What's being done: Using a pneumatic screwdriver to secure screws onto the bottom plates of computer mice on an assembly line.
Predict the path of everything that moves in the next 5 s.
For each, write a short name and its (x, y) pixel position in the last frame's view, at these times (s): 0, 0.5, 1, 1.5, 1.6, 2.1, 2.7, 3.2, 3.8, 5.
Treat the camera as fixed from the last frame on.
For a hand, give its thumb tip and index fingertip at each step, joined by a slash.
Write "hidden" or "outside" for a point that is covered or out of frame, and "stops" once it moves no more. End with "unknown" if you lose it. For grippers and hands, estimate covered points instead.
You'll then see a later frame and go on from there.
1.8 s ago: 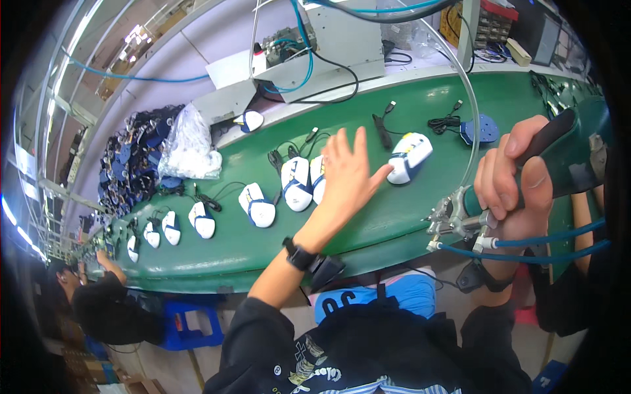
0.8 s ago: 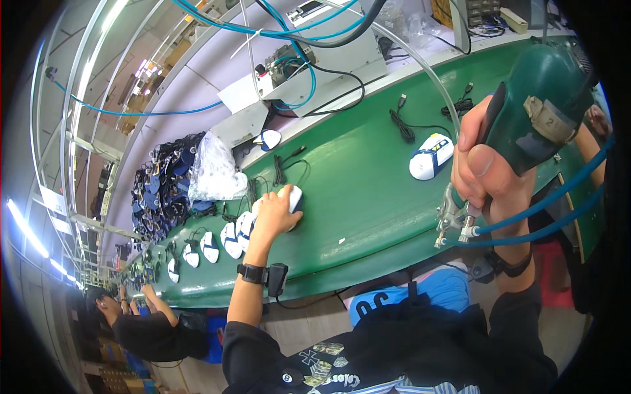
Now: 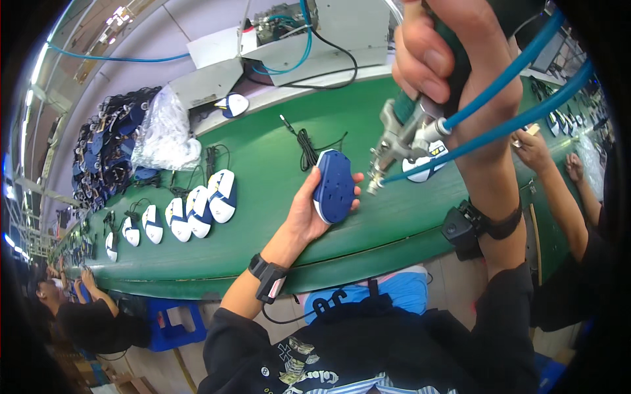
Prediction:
green pneumatic screwdriver: (426, 94) hidden hidden hidden (342, 112) (334, 102) (384, 87) (380, 104) (330, 164) (350, 152)
white and blue wired mouse: (334, 186) (323, 168) (318, 170) (317, 174) (315, 176) (301, 181) (330, 172) (334, 171) (320, 197) (320, 197)
left hand: (314, 168)/(344, 163) (305, 153)/(336, 152) (304, 154)/(335, 154) (304, 158)/(332, 157) (303, 159)/(331, 158) (293, 163)/(319, 161) (314, 155)/(342, 153) (317, 153)/(348, 153) (308, 170)/(339, 167) (308, 171)/(338, 167)

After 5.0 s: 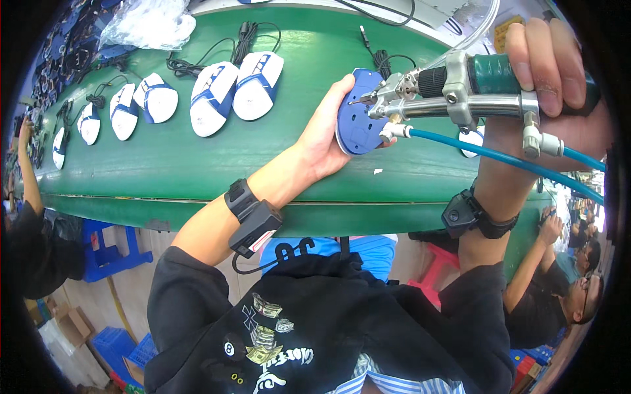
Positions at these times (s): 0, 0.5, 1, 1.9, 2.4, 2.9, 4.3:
green pneumatic screwdriver: (491, 77) (498, 90) (542, 209) (525, 220) (518, 231) (510, 242) hidden
white and blue wired mouse: (362, 112) (362, 108) (377, 129) (380, 116) (379, 121) (370, 114) (456, 100)
left hand: (347, 73)/(384, 87) (349, 69)/(384, 84) (364, 86)/(406, 111) (365, 78)/(403, 104) (366, 83)/(395, 106) (356, 78)/(387, 100) (466, 127)/(428, 61)

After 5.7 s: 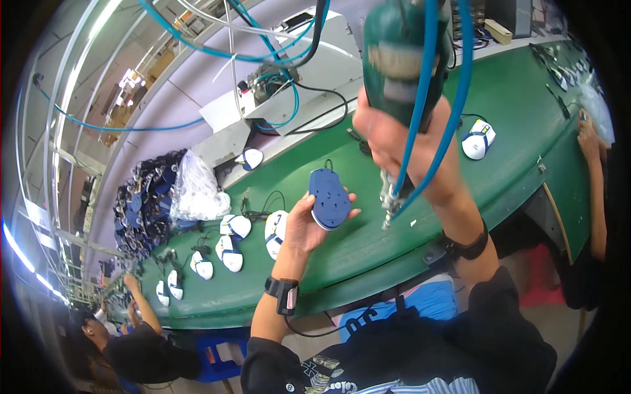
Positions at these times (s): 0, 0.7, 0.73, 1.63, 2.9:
green pneumatic screwdriver: (402, 103) (296, 175) (297, 176) (334, 169) (554, 172)
white and blue wired mouse: (329, 199) (312, 217) (310, 217) (318, 218) (320, 212)
left hand: (314, 198)/(331, 178) (294, 201)/(316, 191) (293, 202)/(315, 193) (300, 202)/(323, 195) (300, 196)/(322, 190)
right hand: (355, 121)/(355, 119) (265, 145)/(260, 164) (263, 148)/(260, 171) (328, 208)/(335, 202) (512, 129)/(511, 122)

